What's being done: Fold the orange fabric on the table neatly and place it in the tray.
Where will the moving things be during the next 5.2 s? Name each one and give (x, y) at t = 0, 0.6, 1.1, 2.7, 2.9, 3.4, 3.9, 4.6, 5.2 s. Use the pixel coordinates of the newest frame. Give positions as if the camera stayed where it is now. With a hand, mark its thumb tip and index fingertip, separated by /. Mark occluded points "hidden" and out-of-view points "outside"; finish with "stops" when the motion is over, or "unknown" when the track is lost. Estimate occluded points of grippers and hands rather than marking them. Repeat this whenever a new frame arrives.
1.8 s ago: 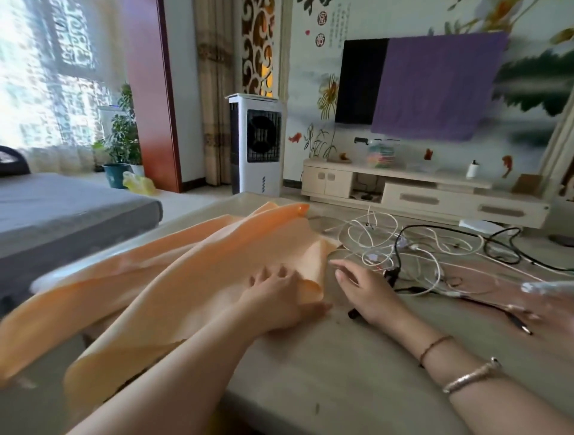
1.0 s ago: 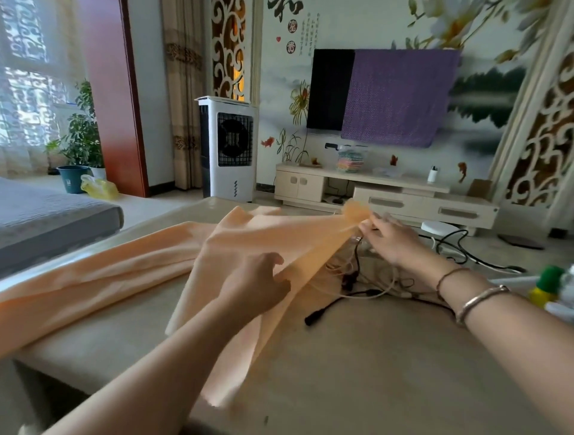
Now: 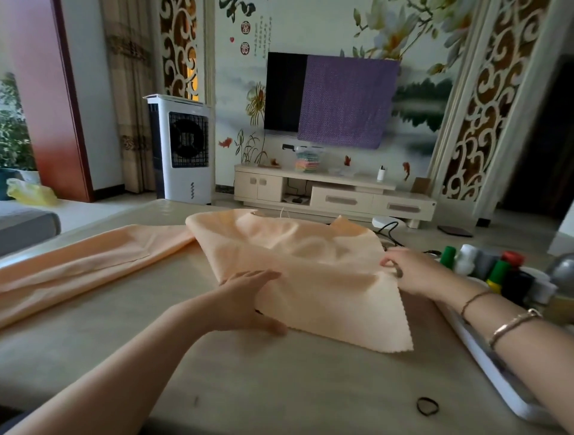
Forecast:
orange fabric cloth: (305, 269) (290, 258) (284, 255) (269, 297) (268, 297) (281, 293) (264, 291) (271, 336) (264, 327)
left hand: (289, 329)/(283, 271) (261, 276)/(279, 268) (159, 231)/(180, 242) (191, 246)/(190, 227) (257, 256)/(254, 246) (265, 262)/(264, 244) (268, 350)/(278, 307) (213, 295)/(204, 309) (207, 296)/(208, 288)
right hand: (391, 275)/(379, 267) (341, 285)/(330, 290) (382, 253)/(374, 266) (340, 241)/(335, 244) (341, 243)/(336, 244) (360, 255)/(351, 248) (341, 325)/(317, 299) (361, 306)/(350, 314) (347, 300)/(355, 301)

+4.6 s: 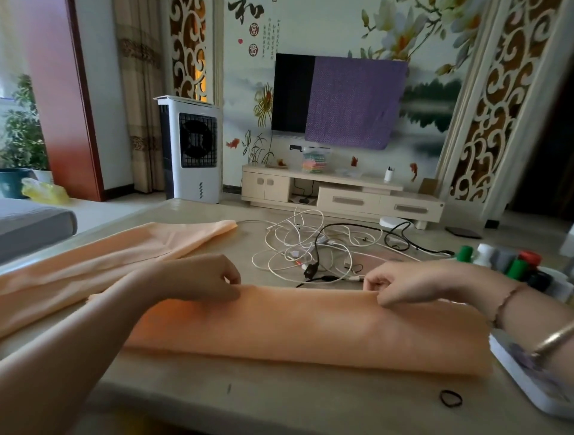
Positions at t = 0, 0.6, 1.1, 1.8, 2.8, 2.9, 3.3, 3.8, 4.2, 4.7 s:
orange fabric cloth: (300, 327) (287, 322) (275, 318) (272, 316) (249, 316) (251, 323) (238, 327) (234, 322) (228, 318) (216, 312)
left hand: (238, 289)/(231, 302) (229, 291)/(230, 283) (346, 341)/(344, 308) (366, 357)/(353, 305) (334, 315)/(342, 308) (308, 283)/(317, 291) (273, 306)/(262, 298) (246, 300)/(251, 287) (220, 300)/(206, 282) (201, 273)/(193, 276)
right hand: (382, 301)/(371, 309) (365, 296)/(373, 298) (378, 314)/(382, 300) (405, 321)/(418, 324) (325, 255)/(327, 258) (304, 261)/(302, 264) (291, 276)/(294, 276) (255, 321)/(259, 285) (253, 324)/(258, 287) (248, 329)/(252, 289)

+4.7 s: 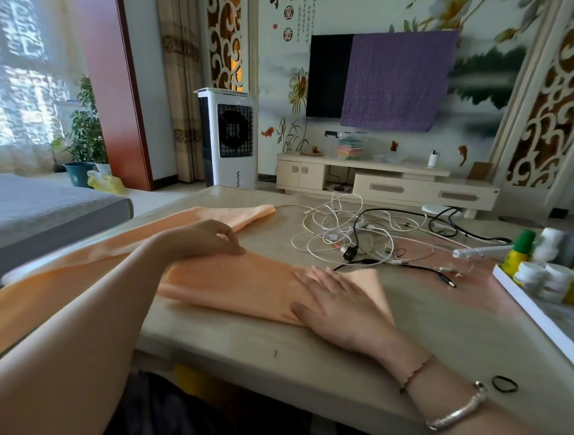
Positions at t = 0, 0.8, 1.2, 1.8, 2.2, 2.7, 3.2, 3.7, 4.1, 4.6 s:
orange fabric cloth: (260, 287) (335, 287) (336, 293) (347, 300) (409, 253) outside outside outside outside outside
left hand: (246, 250)/(238, 253) (314, 238)/(319, 239) (332, 253)/(320, 248) (357, 294)/(359, 268) (417, 297)/(427, 236) outside outside outside (553, 232)/(565, 233) (213, 238)/(202, 217)
right hand: (291, 304)/(293, 268) (371, 229)/(349, 254) (369, 293)/(360, 287) (374, 296)/(390, 289) (418, 237)/(428, 233) outside outside outside outside (283, 248)/(277, 230)

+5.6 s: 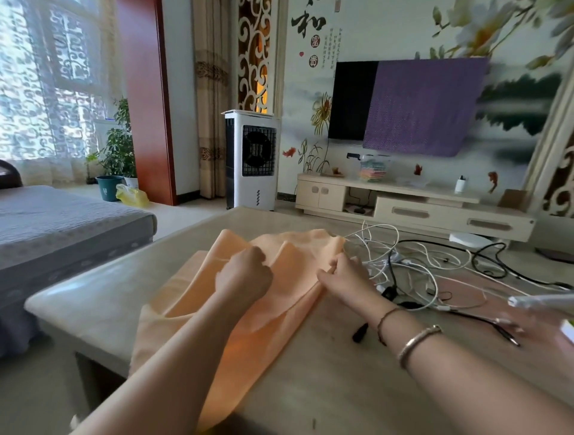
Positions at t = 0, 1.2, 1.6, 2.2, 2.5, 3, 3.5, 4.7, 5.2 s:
orange fabric cloth: (242, 309) (408, 317) (425, 341) (452, 366) (479, 350) (531, 382) (461, 375) (408, 300) (427, 313)
left hand: (259, 265)/(263, 258) (407, 308)/(411, 286) (413, 330)/(415, 295) outside/(406, 352) (382, 381)/(388, 316) (315, 297)/(315, 316) (294, 283)/(288, 286) (321, 252)/(319, 241) (338, 337)/(353, 305)
right hand: (316, 272)/(332, 262) (506, 257)/(507, 235) (437, 327)/(437, 295) outside/(462, 382) outside/(535, 306) outside (555, 326)/(561, 343) (457, 263)/(460, 252) (481, 360)/(446, 309)

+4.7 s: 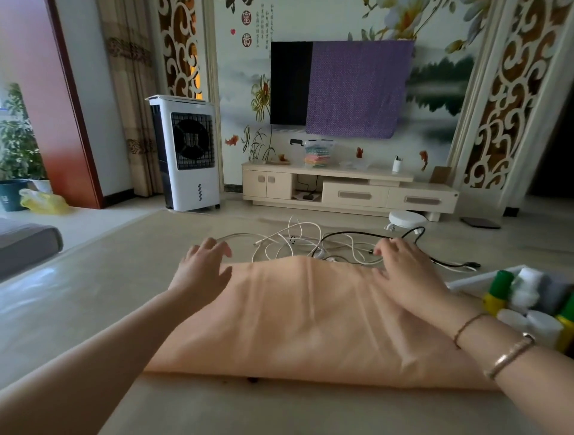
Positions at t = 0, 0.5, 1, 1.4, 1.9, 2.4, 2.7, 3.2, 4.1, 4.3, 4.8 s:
orange fabric cloth: (309, 323) (306, 329) (302, 355) (289, 397) (285, 373) (273, 371) (266, 376) (263, 374) (231, 391) (219, 390) (205, 385)
left hand: (231, 265)/(229, 251) (230, 382)/(254, 334) (167, 333)/(190, 343) (155, 356)/(148, 369) (175, 336)/(177, 322) (330, 379)/(330, 327) (332, 385)/(321, 334) (333, 385)/(346, 347) (262, 337)/(265, 362) (218, 320)/(227, 346) (233, 350)/(224, 327)
right hand: (372, 261)/(376, 249) (388, 378)/(356, 321) (444, 355)/(430, 366) (407, 359)/(417, 371) (385, 333)/(392, 331) (389, 333)/(379, 312) (391, 329)/(377, 309) (374, 331)/(397, 335) (289, 314)/(285, 329) (277, 330)/(272, 341) (227, 375)/(231, 336)

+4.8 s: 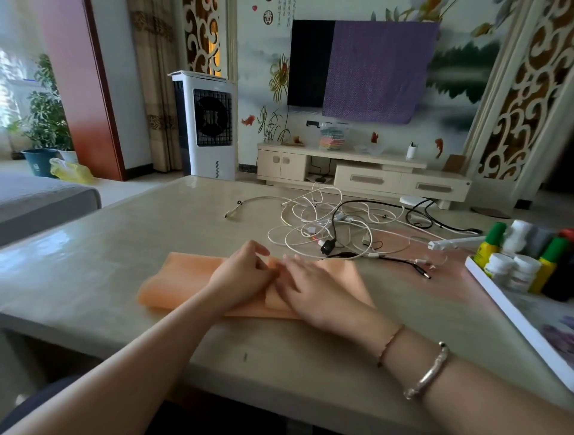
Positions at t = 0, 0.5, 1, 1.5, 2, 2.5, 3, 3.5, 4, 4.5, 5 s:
orange fabric cloth: (256, 289) (248, 289) (249, 278) (318, 286) (330, 288) (328, 287) (449, 239) outside outside outside outside
left hand: (276, 267)/(268, 252) (196, 262)/(149, 251) (216, 225)/(216, 236) (318, 228)/(316, 241) (348, 285)/(339, 260) (349, 309)/(349, 272) (408, 220)/(407, 222) outside outside outside (377, 260)/(394, 261)
right hand: (275, 279)/(275, 257) (272, 287)/(272, 260) (266, 291)/(266, 261) (350, 222)/(335, 246) (350, 276)/(355, 253) (353, 278)/(373, 253) (462, 191)/(454, 190) outside outside outside (458, 266)/(441, 268)

